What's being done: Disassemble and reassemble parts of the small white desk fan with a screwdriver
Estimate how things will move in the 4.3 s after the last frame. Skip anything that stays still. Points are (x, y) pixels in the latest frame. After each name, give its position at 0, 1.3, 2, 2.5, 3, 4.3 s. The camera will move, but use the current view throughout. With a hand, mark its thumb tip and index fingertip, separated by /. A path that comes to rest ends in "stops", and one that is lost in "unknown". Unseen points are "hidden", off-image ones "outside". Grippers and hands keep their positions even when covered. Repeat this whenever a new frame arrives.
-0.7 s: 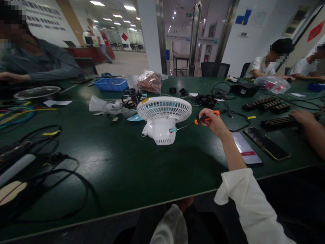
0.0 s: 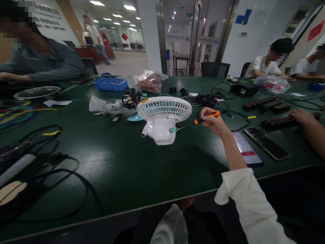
right hand: (202, 119)/(204, 118) (208, 109)/(201, 116) (206, 111)/(204, 115) (205, 112)/(204, 112) stops

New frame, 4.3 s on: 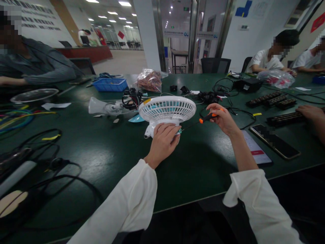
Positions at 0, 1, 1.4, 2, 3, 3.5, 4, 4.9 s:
left hand: (177, 136)/(182, 128) (177, 137)/(182, 128) (177, 137)/(181, 128) (158, 131)/(160, 129) (159, 131)/(158, 127) (168, 135)/(166, 124) (176, 138)/(180, 130) (176, 136)/(180, 131)
right hand: (212, 113)/(209, 110) (212, 112)/(209, 112) (211, 111)/(207, 113) (211, 111)/(206, 115) (212, 116)/(207, 115) (211, 116)/(207, 114) (209, 116)/(205, 113) (208, 118)/(203, 121)

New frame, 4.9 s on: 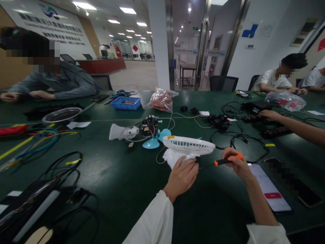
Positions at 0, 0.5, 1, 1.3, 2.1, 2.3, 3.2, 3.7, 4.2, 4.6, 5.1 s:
right hand: (229, 158)/(223, 159) (226, 160)/(224, 156) (227, 160)/(225, 160) (229, 154)/(226, 163) (228, 160)/(226, 158) (229, 155)/(225, 160) (234, 151)/(225, 159) (229, 157)/(227, 156) stops

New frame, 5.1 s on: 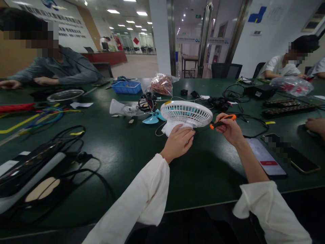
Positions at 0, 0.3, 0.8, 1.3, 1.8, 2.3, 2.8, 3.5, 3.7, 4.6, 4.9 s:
right hand: (221, 121)/(219, 121) (222, 117)/(218, 123) (219, 124)/(220, 123) (224, 118)/(220, 124) (222, 119)/(219, 120) (225, 116)/(218, 122) (222, 121)/(219, 118) (229, 112)/(219, 121) (229, 112)/(218, 121) (225, 119)/(219, 119) (225, 118)/(218, 120)

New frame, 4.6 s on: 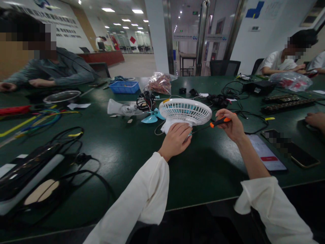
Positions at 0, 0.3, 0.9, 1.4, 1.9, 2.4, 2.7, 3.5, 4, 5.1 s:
orange and black screwdriver: (219, 122) (219, 122) (220, 122) (220, 122) (226, 114) (223, 113) (224, 113) (211, 121) (202, 128) (200, 132)
white desk fan head: (183, 119) (183, 119) (183, 120) (184, 120) (190, 104) (192, 101) (192, 100) stops
left hand: (190, 137)/(193, 130) (190, 137)/(193, 130) (189, 136)/(185, 127) (189, 136)/(181, 125) (198, 119)/(192, 109) (192, 120)/(198, 112) (195, 121)/(201, 115) (194, 123)/(200, 114) (194, 123)/(195, 124) (167, 100)/(170, 93)
right hand: (224, 116)/(218, 116) (224, 114)/(217, 117) (221, 116)/(216, 119) (221, 116)/(217, 118) (229, 109)/(226, 112) (221, 111)/(218, 112) (223, 111)/(219, 112) (208, 120)/(205, 118) (197, 131)/(197, 128) (195, 138)/(194, 133)

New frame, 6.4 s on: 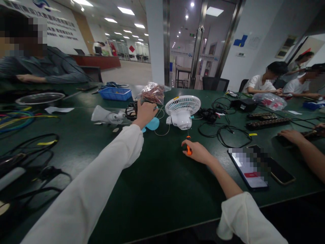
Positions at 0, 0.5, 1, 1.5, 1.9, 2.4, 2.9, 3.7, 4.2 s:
orange and black screwdriver: (189, 146) (189, 147) (189, 148) (189, 148) (188, 149) (185, 152) (186, 152) (202, 141) (199, 144)
small teal plastic piece: hidden hidden hidden (169, 137) (168, 137) (166, 137) (162, 137) (158, 133) (165, 136)
left hand: (158, 109)/(157, 109) (170, 135)/(174, 134) (168, 137)/(171, 136) (169, 138)/(168, 136) (167, 136)/(168, 135) (163, 137)/(169, 136) (161, 136)/(164, 140) (157, 134)/(161, 134) (166, 135)/(169, 137)
right hand: (185, 152)/(183, 147) (185, 153)/(183, 147) (185, 154)/(183, 148) (185, 154)/(183, 148) (185, 156)/(183, 149) (180, 159)/(180, 151) (181, 160)/(180, 152) (197, 143)/(196, 142) (197, 147)/(195, 142)

